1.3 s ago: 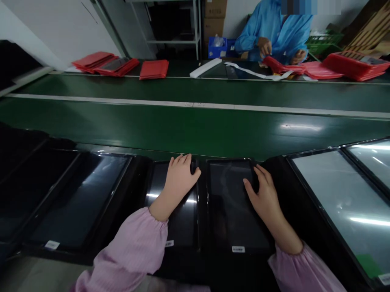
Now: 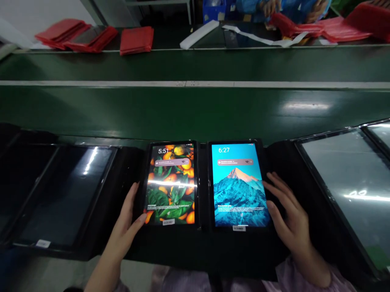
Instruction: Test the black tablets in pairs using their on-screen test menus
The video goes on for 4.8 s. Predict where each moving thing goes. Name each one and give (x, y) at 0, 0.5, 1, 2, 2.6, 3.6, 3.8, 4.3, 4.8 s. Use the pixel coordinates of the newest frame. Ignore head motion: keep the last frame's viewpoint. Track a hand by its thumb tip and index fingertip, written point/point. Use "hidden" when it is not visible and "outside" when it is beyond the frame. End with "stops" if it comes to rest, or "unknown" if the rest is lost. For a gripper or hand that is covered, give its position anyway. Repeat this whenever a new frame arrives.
left hand: (144, 206)/(131, 181) (159, 205)/(135, 180) (147, 199)/(132, 179) (146, 199)/(130, 179) (146, 212)/(133, 182) (148, 210)/(135, 180) (146, 212)/(133, 181) (137, 177)/(137, 166) (138, 177)/(138, 170)
right hand: (265, 200)/(258, 183) (261, 214)/(250, 196) (255, 217)/(242, 211) (251, 221)/(240, 219) (226, 225)/(216, 223) (226, 218)/(216, 218) (244, 208)/(232, 206) (253, 175)/(242, 171) (255, 177)/(244, 173)

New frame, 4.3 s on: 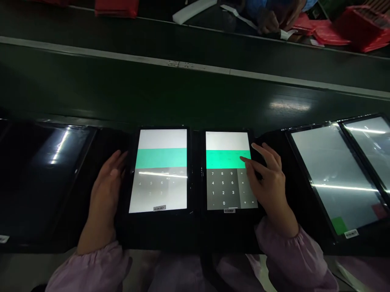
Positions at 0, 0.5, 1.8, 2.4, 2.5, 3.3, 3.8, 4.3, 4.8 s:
left hand: (124, 160)/(122, 150) (125, 160)/(124, 154) (128, 163)/(126, 156) (128, 138)/(135, 134) (127, 140)/(136, 136) (135, 156)/(138, 140) (141, 168)/(135, 138) (137, 167)/(134, 136) (135, 157)/(134, 140)
right hand: (245, 161)/(235, 158) (247, 163)/(236, 159) (245, 164)/(234, 160) (233, 167)/(222, 160) (211, 171)/(200, 165) (178, 161)/(170, 157) (154, 178)/(147, 174) (175, 162)/(168, 157) (189, 158)/(182, 153)

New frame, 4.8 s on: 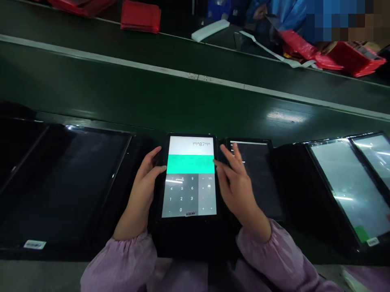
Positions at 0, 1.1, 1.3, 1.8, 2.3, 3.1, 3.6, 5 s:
left hand: (164, 164)/(162, 147) (166, 147)/(163, 137) (165, 146)/(164, 138) (165, 151)/(165, 138) (167, 146)/(165, 135) (168, 142)/(165, 134) (167, 142)/(165, 135) (64, 261)/(82, 255)
right hand: (219, 167)/(208, 161) (269, 173)/(255, 166) (249, 177)/(236, 169) (262, 172)/(249, 169) (255, 159)/(247, 151) (258, 166)/(251, 155) (262, 166)/(253, 157) (278, 171)/(268, 161)

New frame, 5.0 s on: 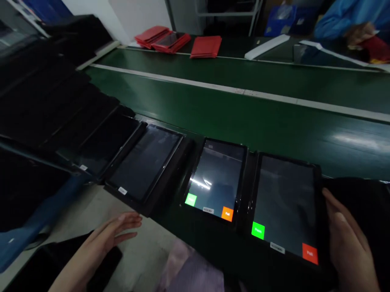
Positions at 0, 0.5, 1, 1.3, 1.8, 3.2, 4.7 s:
black tray with two tablets: (122, 152) (117, 148) (164, 169) (199, 185) (230, 187) (240, 188) (258, 197)
left hand: (130, 212)/(137, 213) (126, 195)/(127, 195) unknown
right hand: (332, 210)/(318, 193) (313, 206)/(303, 193) (298, 230)/(282, 200) (275, 222)/(281, 189) (320, 209)/(318, 191) (334, 191)/(320, 172) (335, 277)/(310, 254)

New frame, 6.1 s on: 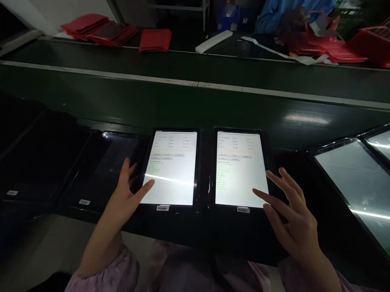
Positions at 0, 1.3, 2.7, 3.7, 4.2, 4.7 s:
left hand: (152, 176)/(124, 157) (147, 183)/(138, 167) (137, 168)/(145, 164) (139, 164)/(145, 161) (141, 165)/(146, 165) (141, 167)/(144, 167)
right hand: (264, 202)/(251, 191) (230, 205)/(219, 201) (267, 168)/(256, 162) (264, 167)/(253, 162) (236, 173)/(225, 169) (260, 162)/(248, 159)

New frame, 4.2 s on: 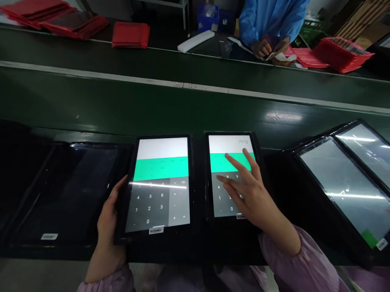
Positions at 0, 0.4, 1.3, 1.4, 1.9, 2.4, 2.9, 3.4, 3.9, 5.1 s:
right hand: (231, 180)/(219, 176) (254, 167)/(241, 163) (176, 177)/(172, 169) (174, 173)/(170, 165) (182, 171)/(175, 166) (165, 183)/(158, 178) (180, 170)/(175, 166) (224, 158)/(216, 151) (257, 170)/(244, 159) (249, 175)/(236, 171)

